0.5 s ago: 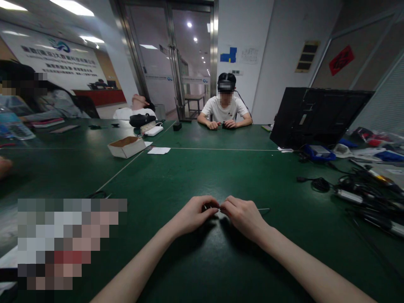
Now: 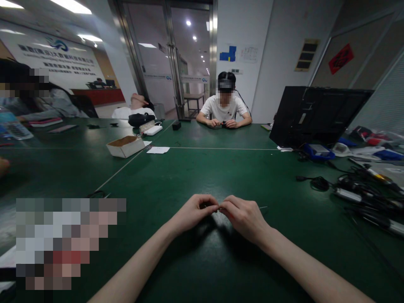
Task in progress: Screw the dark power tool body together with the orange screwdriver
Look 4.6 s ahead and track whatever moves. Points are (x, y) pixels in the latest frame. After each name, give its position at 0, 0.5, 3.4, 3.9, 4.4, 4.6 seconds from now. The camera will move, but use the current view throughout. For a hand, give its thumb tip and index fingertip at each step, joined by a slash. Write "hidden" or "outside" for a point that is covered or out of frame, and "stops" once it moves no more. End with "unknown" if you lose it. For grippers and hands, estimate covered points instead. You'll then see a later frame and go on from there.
orange screwdriver: (261, 208) (277, 210) hidden hidden outside outside
right hand: (221, 211)/(220, 210) (236, 216)/(231, 216) unknown

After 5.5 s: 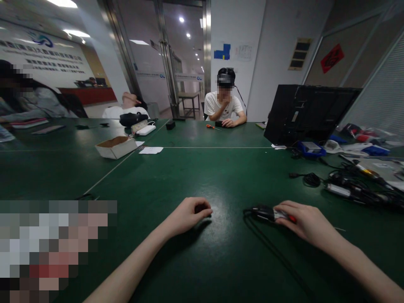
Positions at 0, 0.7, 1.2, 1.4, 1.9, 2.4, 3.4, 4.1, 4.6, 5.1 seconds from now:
orange screwdriver: (293, 219) (253, 216) (248, 171) (265, 170) (238, 194) (218, 206) (208, 216) (206, 221) (203, 224) (209, 213)
black and silver corded power tool: (278, 216) (206, 226) (212, 227) (212, 226) (212, 227) (209, 228) (205, 231) (204, 233) (204, 234) (206, 231)
left hand: (213, 211)/(212, 215) (209, 242)/(210, 221) (205, 239)/(206, 221) (205, 238)/(206, 221) (206, 240)/(209, 221) (206, 236)/(208, 222) (207, 235)/(205, 225) (210, 236)/(209, 227) (208, 235)/(210, 226) (207, 231)/(210, 225)
right hand: (280, 218)/(272, 212) (207, 234)/(210, 226) (233, 176)/(223, 168) (244, 169)/(237, 150) (221, 201)/(232, 203) (208, 222)/(209, 210) (196, 230)/(204, 216) (204, 227)/(205, 221) (207, 229)/(205, 225) (208, 234)/(202, 227)

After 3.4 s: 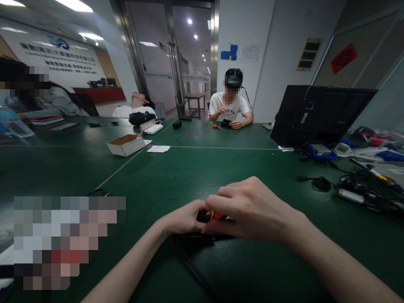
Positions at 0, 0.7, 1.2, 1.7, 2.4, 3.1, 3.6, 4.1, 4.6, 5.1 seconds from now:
orange screwdriver: (218, 215) (216, 220) (213, 223) (219, 212) (215, 219) (216, 212) (216, 213) (219, 214) (227, 206) (228, 209)
black and silver corded power tool: (211, 231) (212, 232) (211, 233) (213, 231) (215, 231) (217, 231) (217, 230) (217, 230) (223, 227) (224, 227)
left hand: (214, 234)/(212, 224) (218, 236)/(217, 227) (215, 235)/(217, 226) (214, 231)/(217, 225) (214, 235)/(214, 225) (214, 236)/(213, 224) (215, 236)/(214, 224) (215, 237)/(215, 223) (220, 230)/(221, 219) (221, 228)/(222, 219)
right hand: (207, 229)/(214, 215) (214, 227)/(215, 221) (217, 228)/(215, 224) (218, 233)/(212, 226) (224, 224)/(213, 222) (219, 221)/(212, 213) (223, 221)/(215, 214) (219, 223)/(218, 216) (221, 211)/(225, 204) (223, 212)/(226, 209)

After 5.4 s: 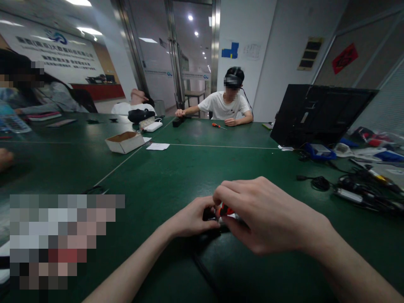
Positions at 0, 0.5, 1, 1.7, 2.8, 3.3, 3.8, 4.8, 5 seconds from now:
right hand: (227, 219)/(225, 214) (229, 220)/(225, 215) (226, 216)/(228, 211) (231, 217)/(229, 211) (224, 210)/(229, 208) (230, 213)/(226, 208) (232, 218)/(229, 211) (230, 211)/(226, 205) (223, 209)/(227, 203)

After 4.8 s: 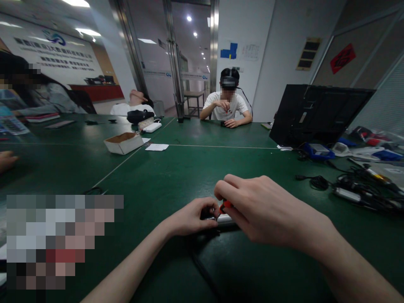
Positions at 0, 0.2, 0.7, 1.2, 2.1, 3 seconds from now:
right hand: (229, 211)/(224, 205) (221, 209)/(225, 203) (222, 209)/(225, 205) (228, 211)/(224, 207) (219, 211)/(226, 204) (220, 212)/(225, 206)

